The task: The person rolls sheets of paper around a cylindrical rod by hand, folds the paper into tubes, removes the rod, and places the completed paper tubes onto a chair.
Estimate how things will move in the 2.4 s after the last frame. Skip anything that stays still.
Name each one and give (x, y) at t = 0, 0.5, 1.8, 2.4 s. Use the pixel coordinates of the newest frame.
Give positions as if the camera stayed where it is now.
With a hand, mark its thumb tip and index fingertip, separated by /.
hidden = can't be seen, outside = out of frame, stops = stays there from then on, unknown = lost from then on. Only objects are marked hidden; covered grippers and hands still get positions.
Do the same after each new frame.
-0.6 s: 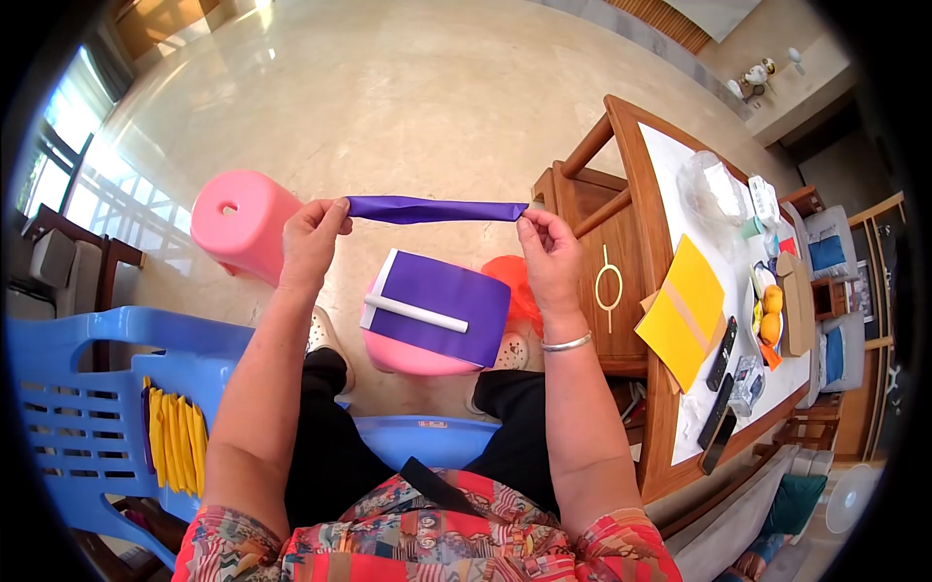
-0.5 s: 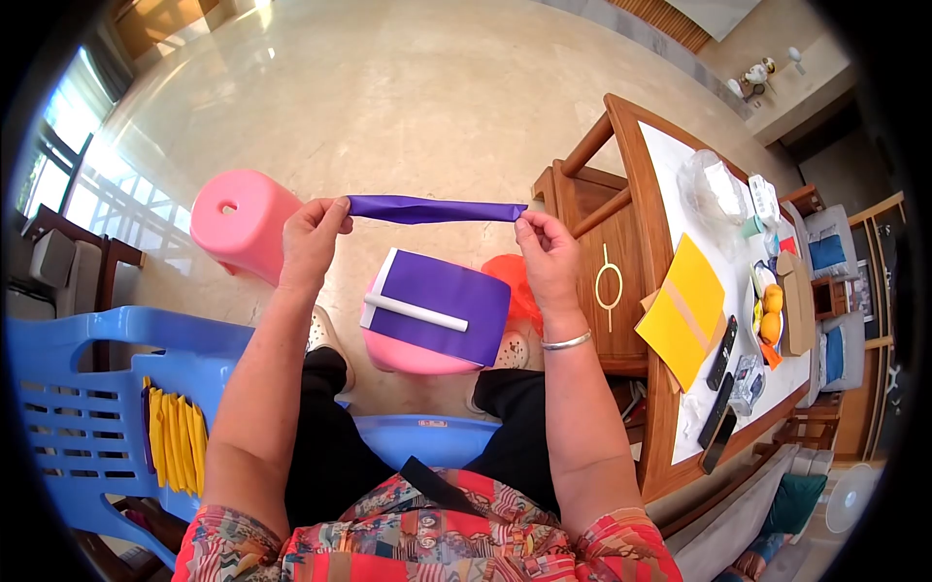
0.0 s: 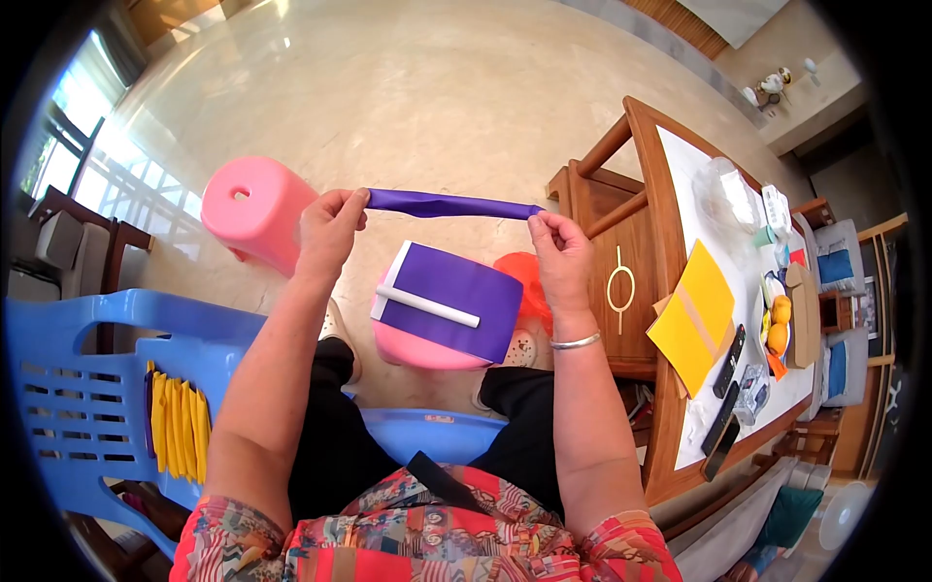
purple paper tube: (453, 205) (446, 205) (421, 213) (152, 422)
left hand: (362, 192)/(364, 207) (356, 191)/(359, 207) (321, 244)/(317, 232) (161, 471)/(164, 469)
right hand: (531, 221)/(533, 214) (531, 222)/(536, 216) (540, 223)/(542, 206) (465, 267)/(463, 262)

